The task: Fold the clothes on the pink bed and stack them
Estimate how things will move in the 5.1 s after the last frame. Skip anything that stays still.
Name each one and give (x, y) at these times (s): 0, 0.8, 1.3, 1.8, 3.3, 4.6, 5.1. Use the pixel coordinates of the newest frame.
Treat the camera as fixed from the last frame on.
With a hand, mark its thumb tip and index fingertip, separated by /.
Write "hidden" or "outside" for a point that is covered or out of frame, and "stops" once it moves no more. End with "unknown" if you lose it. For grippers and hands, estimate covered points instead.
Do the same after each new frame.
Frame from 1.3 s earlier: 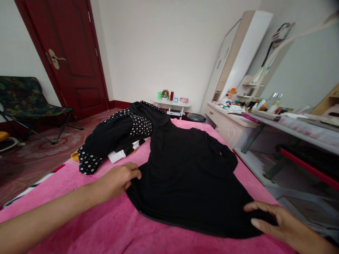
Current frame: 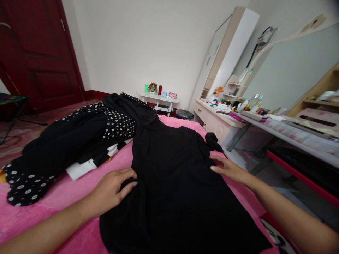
black long-sleeved shirt: (174, 171) (186, 148) (179, 180) (180, 190) (180, 164) (178, 158) (175, 165)
left hand: (136, 181)/(138, 182) (98, 124)/(108, 119) (41, 237)/(89, 242) outside (173, 162)/(173, 151) (161, 119)/(158, 114) (165, 131)/(165, 128)
right hand: (212, 169)/(208, 158) (284, 166)/(272, 160) unknown

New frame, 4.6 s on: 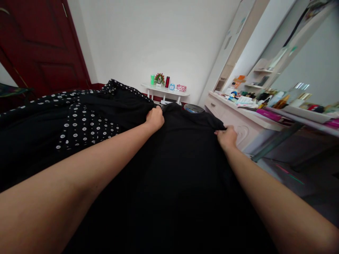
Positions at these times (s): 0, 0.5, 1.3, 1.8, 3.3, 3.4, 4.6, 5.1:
black long-sleeved shirt: (183, 173) (178, 181) (176, 191) (171, 192) (167, 194) (165, 195) (194, 193) (200, 190)
left hand: (161, 116)/(159, 109) (167, 132)/(168, 128) (164, 171)/(162, 155) (145, 165)/(146, 150) (78, 211)/(82, 190) (75, 211)/(76, 202) outside/(146, 245) outside

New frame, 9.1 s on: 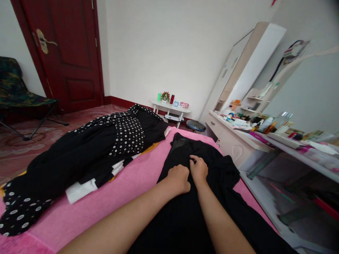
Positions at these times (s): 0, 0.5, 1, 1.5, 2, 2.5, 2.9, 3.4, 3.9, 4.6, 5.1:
black long-sleeved shirt: (195, 194) (193, 194) (194, 197) (195, 195) (192, 198) (193, 194) (195, 190) (192, 189) (193, 187) (191, 195) (197, 204)
left hand: (187, 184)/(187, 180) (184, 171)/(188, 166) (189, 176)/(188, 165) (189, 176)/(188, 164) (175, 155)/(177, 151) (182, 163)/(183, 160) (186, 172)/(185, 160) (186, 169)/(191, 164) (184, 168)/(190, 169) (181, 166)/(185, 166) (181, 167)/(183, 167)
right hand: (193, 160)/(191, 156) (193, 160)/(194, 155) (203, 159)/(200, 153) (234, 156)/(229, 151) (213, 193)/(202, 186) (205, 160)/(201, 157) (190, 145)/(196, 146) (190, 140)/(190, 141) (174, 144)/(175, 145) (181, 144)/(179, 148) (184, 227)/(173, 212)

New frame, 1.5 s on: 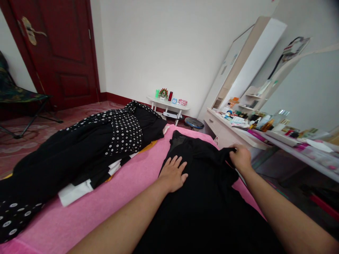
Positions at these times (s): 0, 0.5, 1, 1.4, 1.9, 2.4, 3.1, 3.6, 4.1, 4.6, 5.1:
black long-sleeved shirt: (193, 194) (191, 198) (192, 193) (193, 188) (191, 188) (192, 185) (190, 194) (196, 204) (199, 214) (202, 223) (206, 230)
left hand: (188, 175)/(187, 163) (174, 154)/(176, 150) (181, 162)/(182, 158) (185, 171)/(184, 159) (185, 168)/(190, 163) (183, 168)/(189, 168) (180, 165)/(184, 165) (179, 166)/(182, 166) (173, 175)/(179, 176) (172, 218)/(179, 183) (176, 216)/(172, 210)
right hand: (232, 154)/(228, 149) (213, 193)/(202, 186) (203, 158)/(200, 156) (189, 143)/(194, 144) (188, 139)/(189, 139) (173, 142)/(173, 143) (180, 143)/(178, 146) (183, 228)/(172, 213) (192, 210)/(187, 192) (195, 206)/(188, 203) (205, 224)/(195, 211)

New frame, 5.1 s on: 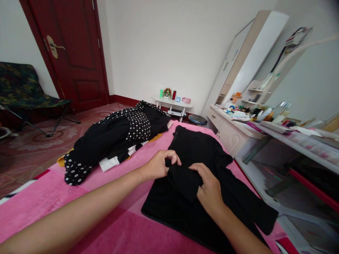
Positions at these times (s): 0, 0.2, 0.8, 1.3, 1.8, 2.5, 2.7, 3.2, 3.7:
black long-sleeved shirt: (196, 180) (195, 181) (192, 177) (194, 168) (193, 166) (191, 172) (190, 175) (192, 177) (192, 178)
left hand: (176, 172)/(173, 167) (168, 182)/(180, 175) (187, 160)/(187, 152) (189, 159)/(185, 150) (189, 160)/(189, 152) (180, 154)/(185, 154) (178, 157)/(185, 158) stops
right hand: (196, 180)/(190, 172) (196, 189)/(187, 182) (188, 147)/(185, 143) (184, 133)/(183, 132) (183, 130)/(182, 129) (177, 140)/(177, 136) (182, 155)/(180, 148) (240, 177)/(241, 175) (261, 157)/(265, 157)

